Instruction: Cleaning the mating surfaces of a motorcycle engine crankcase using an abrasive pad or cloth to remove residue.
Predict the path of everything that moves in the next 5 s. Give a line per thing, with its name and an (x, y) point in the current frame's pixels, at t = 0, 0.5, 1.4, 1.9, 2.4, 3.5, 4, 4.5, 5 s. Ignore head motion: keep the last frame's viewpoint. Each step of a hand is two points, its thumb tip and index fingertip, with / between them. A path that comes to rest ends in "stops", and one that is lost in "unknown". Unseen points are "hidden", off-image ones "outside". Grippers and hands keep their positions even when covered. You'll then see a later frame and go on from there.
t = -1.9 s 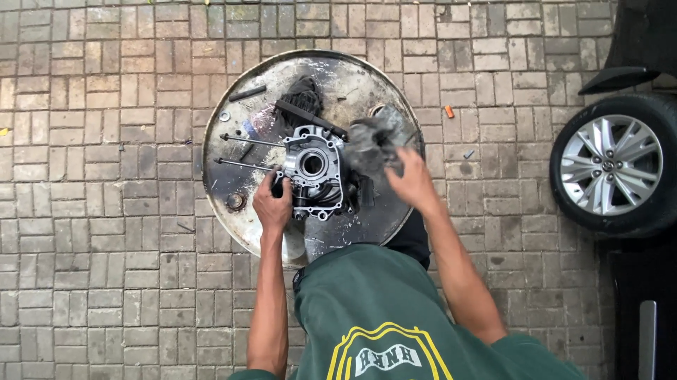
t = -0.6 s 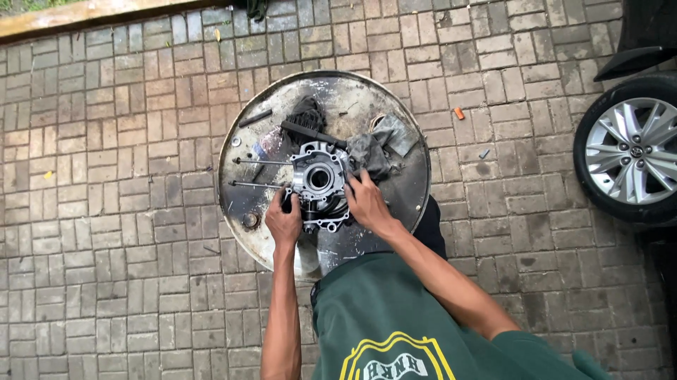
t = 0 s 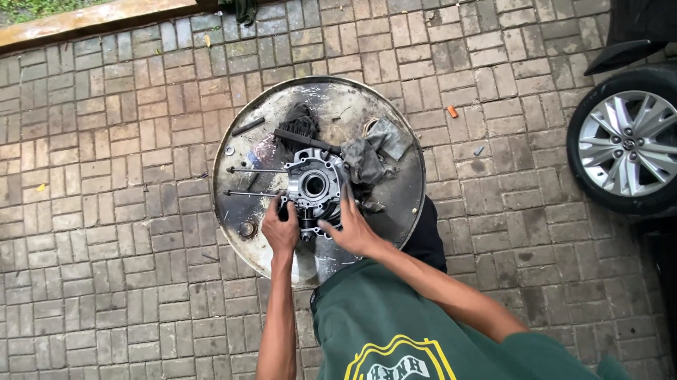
metal engine crankcase: (314, 193) (315, 192) (315, 193) (309, 196) (306, 199) (310, 208) (309, 204) (321, 203) (316, 201)
left hand: (291, 203)/(285, 193) (291, 203)/(285, 194) (292, 189)/(292, 197) (285, 192)/(289, 198) (275, 196)/(279, 205) (282, 199)/(285, 208) (281, 199)/(285, 208) (297, 189)/(297, 196) (293, 190)/(293, 200)
right hand: (317, 224)/(340, 183) (330, 234)/(345, 195) (329, 238)/(343, 193) (322, 253)/(330, 200) (313, 265)/(315, 210) (322, 268)/(321, 215) (296, 213)/(306, 170) (338, 197)/(344, 174) (319, 232)/(338, 191)

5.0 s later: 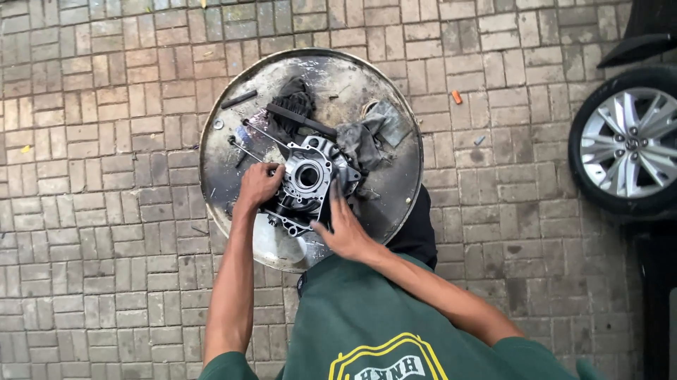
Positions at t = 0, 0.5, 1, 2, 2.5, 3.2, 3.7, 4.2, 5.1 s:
metal engine crankcase: (307, 184) (305, 182) (303, 182) (302, 180) (298, 163) (303, 170) stops
left hand: (283, 171)/(283, 180) (283, 164)/(281, 173) (280, 162)/(277, 172) (279, 162)/(277, 170) (274, 151)/(275, 156) stops
right hand: (306, 218)/(329, 176) (298, 234)/(325, 196) (289, 235)/(316, 194) (298, 216)/(321, 182) (306, 182)/(323, 155) (309, 187)/(330, 154) (301, 193)/(328, 158) (302, 188)/(328, 154) (302, 171)/(330, 149)

